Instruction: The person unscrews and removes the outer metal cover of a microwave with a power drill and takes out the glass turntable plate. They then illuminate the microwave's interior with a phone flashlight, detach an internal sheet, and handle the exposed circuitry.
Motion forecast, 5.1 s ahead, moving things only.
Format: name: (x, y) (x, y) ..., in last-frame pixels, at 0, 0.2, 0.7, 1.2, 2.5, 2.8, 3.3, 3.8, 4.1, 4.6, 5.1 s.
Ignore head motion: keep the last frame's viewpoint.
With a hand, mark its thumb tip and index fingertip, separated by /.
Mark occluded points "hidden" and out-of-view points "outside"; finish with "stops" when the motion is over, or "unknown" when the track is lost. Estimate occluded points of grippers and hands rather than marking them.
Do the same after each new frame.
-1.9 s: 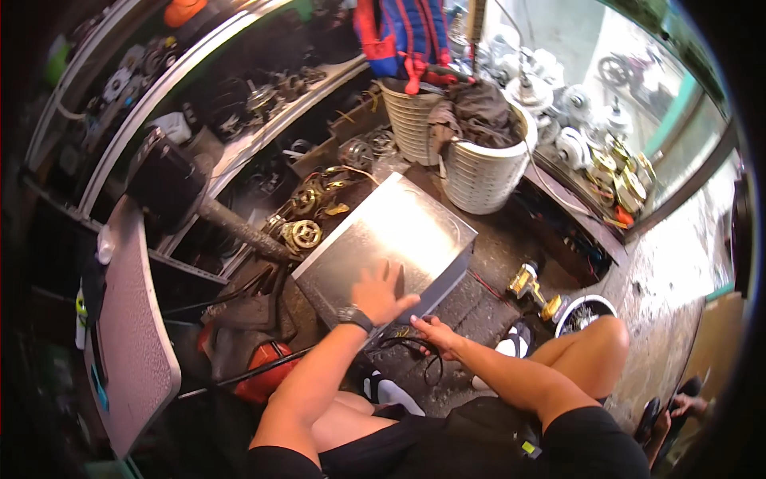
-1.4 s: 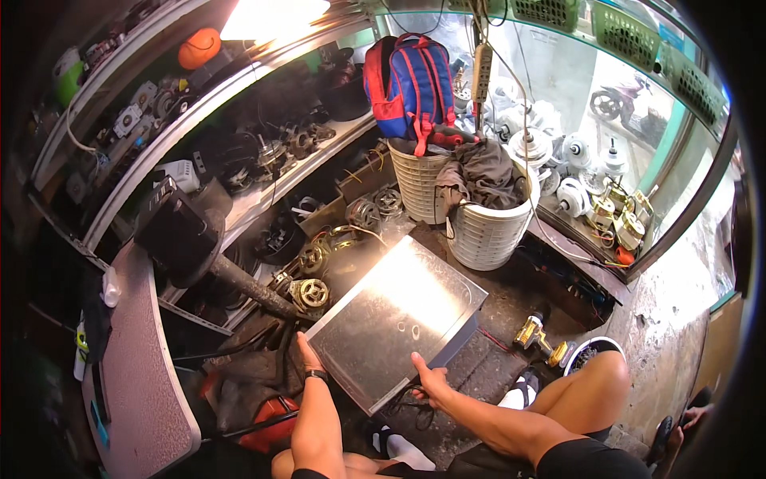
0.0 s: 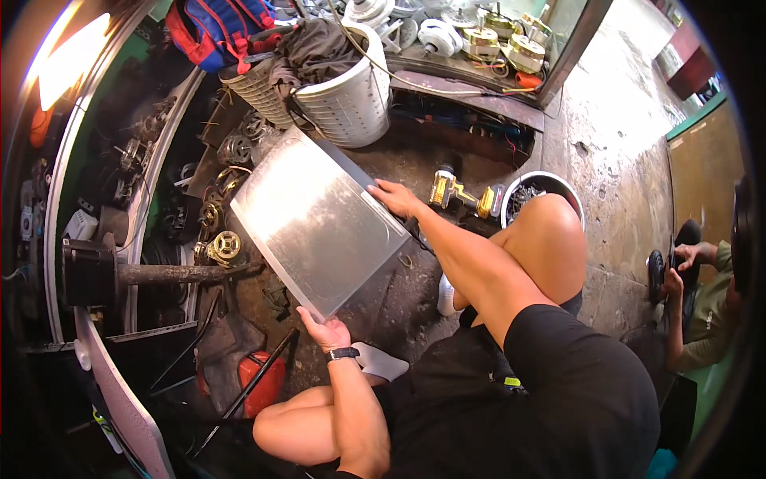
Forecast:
microwave oven body: (321, 230) (323, 227) (303, 203) (283, 192) (238, 181) (243, 193) (247, 188) stops
metal microwave cover: (316, 223) (314, 219) (286, 190) (270, 178) (237, 174) (243, 187) (250, 183) stops
yellow cordless drill: (460, 194) (460, 194) (460, 194) hidden (464, 187) (449, 193) (360, 270) (351, 252) (348, 251) (331, 254) (316, 257)
left hand: (297, 310)/(308, 293) (283, 306)/(298, 284) (290, 245)/(245, 242) (261, 189)/(221, 189) (236, 162)/(208, 169) stops
right hand: (368, 188)/(378, 182) (355, 175)/(366, 170) (315, 136)/(331, 144) (288, 112)/(296, 126) (468, 203)/(472, 180) (453, 210)/(460, 192) (385, 306)/(368, 258) (373, 284)/(366, 274) (370, 282)/(364, 273) (360, 285)/(350, 265) (349, 279)/(336, 262)

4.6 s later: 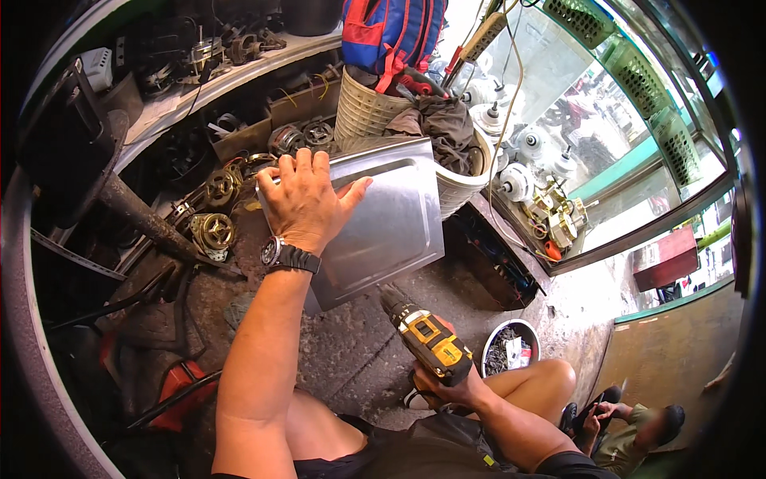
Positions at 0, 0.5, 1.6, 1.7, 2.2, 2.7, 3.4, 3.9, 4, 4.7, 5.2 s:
microwave oven body: (359, 223) (359, 223) (362, 223) (365, 222) (366, 216) (384, 216) (355, 227) (337, 255) (323, 263) (282, 296) (282, 303)
metal microwave cover: (365, 220) (365, 222) (369, 219) (371, 219) (368, 214) (387, 213) (359, 221) (333, 224) (316, 232) (276, 293) (277, 298)
yellow cordless drill: (431, 342) (429, 343) (444, 317) (444, 315) (457, 317) stops
left hand: (366, 181)/(322, 166) (365, 184)/(322, 168) (360, 174)/(317, 152) (360, 175)/(316, 151) (355, 173)/(314, 150) (358, 170)/(321, 147) (351, 187)/(322, 167) (258, 228)/(237, 226) (248, 243)/(234, 244) (196, 315)/(196, 312) (189, 324)/(189, 324)
right hand: (418, 372)/(419, 352) (417, 365)/(416, 347) (448, 332)/(453, 296) (448, 328)/(450, 296) (430, 319)/(435, 296) (384, 305)/(385, 303) (427, 232)/(395, 242) (389, 283)/(367, 291) (381, 299)/(357, 307) (314, 360)/(302, 368) (346, 359)/(349, 369)

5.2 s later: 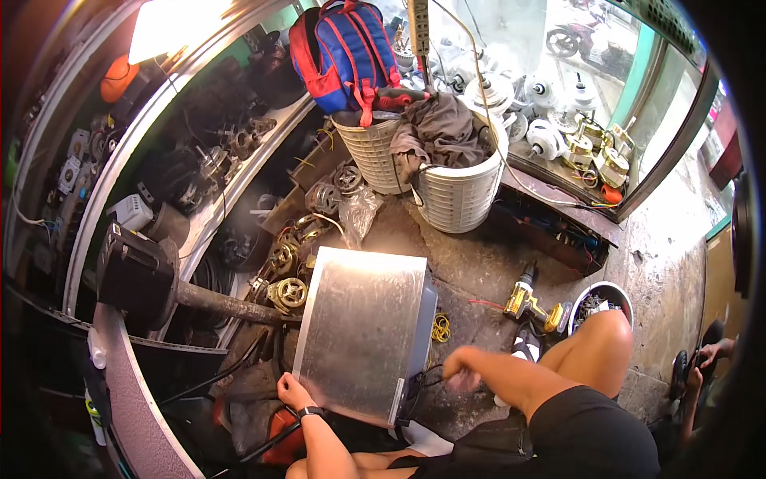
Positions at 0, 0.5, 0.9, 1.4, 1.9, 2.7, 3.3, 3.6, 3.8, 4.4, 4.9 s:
microwave oven body: (365, 335) (358, 343) (359, 340) (374, 336) (372, 330) (382, 329) stops
metal microwave cover: (359, 333) (353, 344) (351, 345) (370, 338) (368, 328) (378, 329) stops
left hand: (284, 372)/(287, 373) (277, 380)/(289, 387) (280, 384)/(290, 392) (283, 379)/(291, 387) (291, 372)/(302, 369) (387, 405)/(410, 393) (401, 411)/(416, 408) (409, 410)/(420, 407) (417, 407)/(427, 406) (401, 418)/(376, 410) (347, 390)/(326, 388)
right hand: (438, 371)/(443, 379) (404, 266)/(415, 272) (418, 273)/(425, 281) (440, 259)/(441, 267) (415, 310)/(432, 302) (423, 300)/(433, 297) (417, 303)/(428, 296) (416, 306)/(428, 294) (415, 305)/(427, 294) (415, 370)/(435, 350) (419, 365)/(435, 353)

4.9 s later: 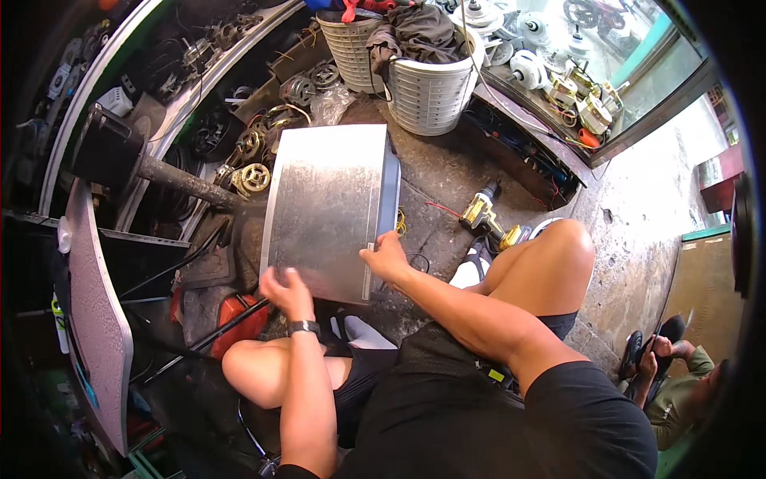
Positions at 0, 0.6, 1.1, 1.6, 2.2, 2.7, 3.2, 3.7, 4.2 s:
microwave oven body: (330, 213) (331, 213) (339, 213) (332, 212) (331, 217) (316, 208) (310, 207) stops
metal microwave cover: (326, 213) (328, 211) (334, 209) (364, 211) (377, 210) stops
left hand: (290, 271)/(270, 270) (268, 262)/(262, 268) (273, 215)/(274, 228) (273, 217)/(272, 226) (281, 213)/(269, 222) (262, 203)/(251, 196) unknown
right hand: (363, 251)/(381, 242) (357, 233)/(380, 225) (370, 239)/(377, 237) (408, 234)/(406, 228) (436, 206)/(423, 219) (434, 209)/(424, 219) (419, 208)/(413, 215) (425, 209)/(414, 218) (423, 202)/(410, 212)

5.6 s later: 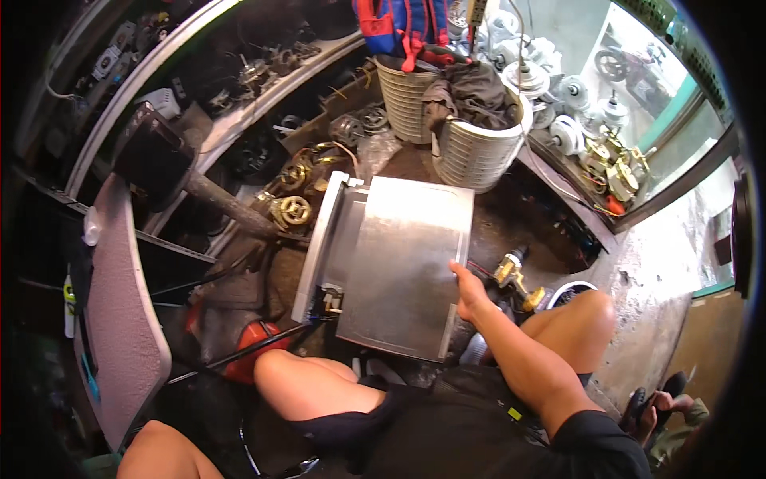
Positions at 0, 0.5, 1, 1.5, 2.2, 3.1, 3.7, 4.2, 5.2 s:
metal microwave cover: (406, 266) (413, 264) (416, 262) (411, 262) (404, 249) (418, 243) (443, 256) (462, 232) (660, 218)
left hand: (369, 473)/(382, 419) outside/(289, 478) unknown
right hand: (455, 261)/(446, 267) (459, 256)/(445, 263) (470, 257)/(456, 263) (471, 261)/(460, 275) (462, 339)/(467, 331) (483, 440)/(492, 404) (515, 460)/(532, 430) (532, 245)/(529, 237) (729, 266)/(730, 257)

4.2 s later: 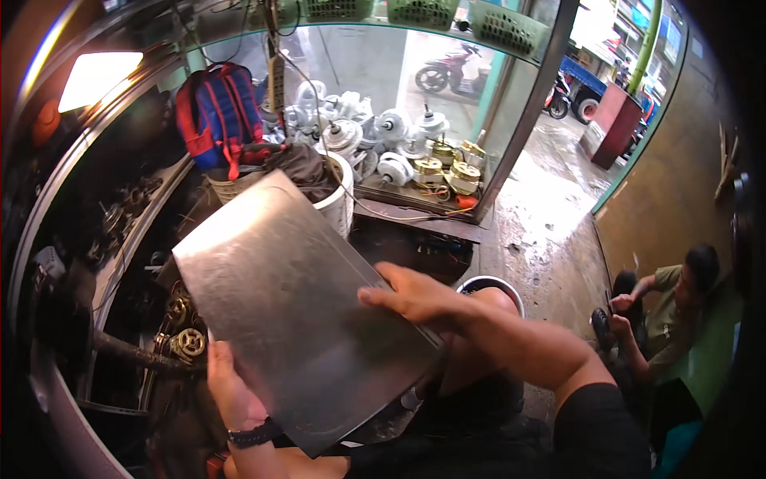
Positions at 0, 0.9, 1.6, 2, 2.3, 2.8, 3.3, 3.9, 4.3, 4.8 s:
metal microwave cover: (305, 311) (493, 193) (522, 282) (404, 244) (307, 213) (199, 219) hidden hidden hidden hidden
left hand: (222, 342)/(229, 326) (369, 331)/(373, 311) (253, 358)/(250, 352) (345, 361)/(339, 339) (333, 377)/(338, 335) (192, 318)/(212, 287) unknown
right hand: (360, 294)/(366, 285) (586, 175)/(584, 168) (589, 263)/(583, 264) unknown

